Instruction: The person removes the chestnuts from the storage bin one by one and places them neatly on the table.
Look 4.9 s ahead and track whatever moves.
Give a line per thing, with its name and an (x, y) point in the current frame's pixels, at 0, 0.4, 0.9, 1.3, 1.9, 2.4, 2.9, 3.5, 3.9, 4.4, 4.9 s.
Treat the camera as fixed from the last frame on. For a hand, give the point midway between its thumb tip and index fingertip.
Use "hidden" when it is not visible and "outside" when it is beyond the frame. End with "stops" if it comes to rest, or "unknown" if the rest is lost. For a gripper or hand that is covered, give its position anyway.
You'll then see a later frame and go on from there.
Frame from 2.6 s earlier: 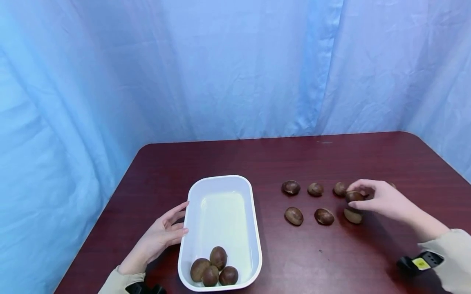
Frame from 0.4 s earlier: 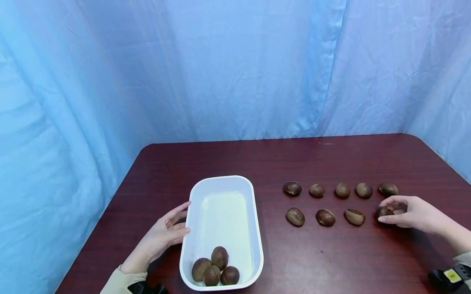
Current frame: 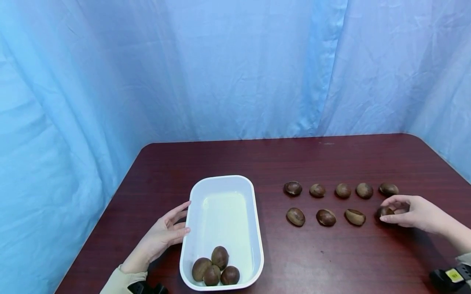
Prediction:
brown chestnut: (219, 256) (219, 256) (219, 256) (219, 256) (219, 256) (219, 256) (219, 256) (219, 256) (223, 259) (226, 231) (247, 215)
right hand: (381, 211) (386, 204) (357, 196) (309, 200) (246, 223) (227, 248) (225, 262) (227, 264) (229, 260) (233, 232) (251, 217)

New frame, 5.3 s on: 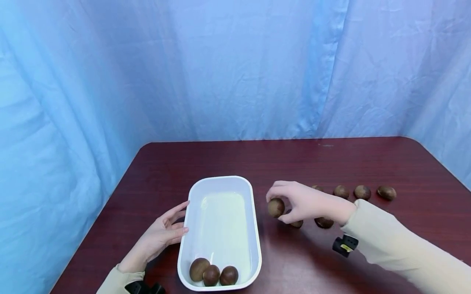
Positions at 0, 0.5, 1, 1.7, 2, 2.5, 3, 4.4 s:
brown chestnut: (276, 207) (320, 200) (367, 198) (412, 207) (413, 214) stops
right hand: (277, 209) (318, 202) (364, 199) (408, 207) (410, 213) (405, 215) (410, 212) (321, 207)

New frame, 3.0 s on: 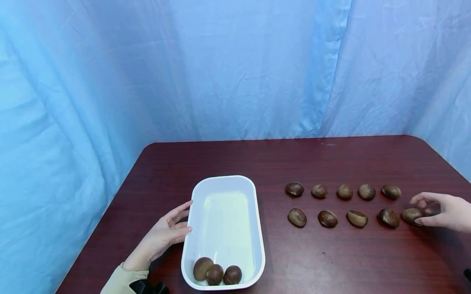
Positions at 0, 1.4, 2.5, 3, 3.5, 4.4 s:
brown chestnut: (215, 274) (215, 274) (215, 274) (215, 274) (215, 273) (221, 258)
right hand: (415, 211) (324, 206) (242, 240) (228, 269) (224, 277) (226, 261)

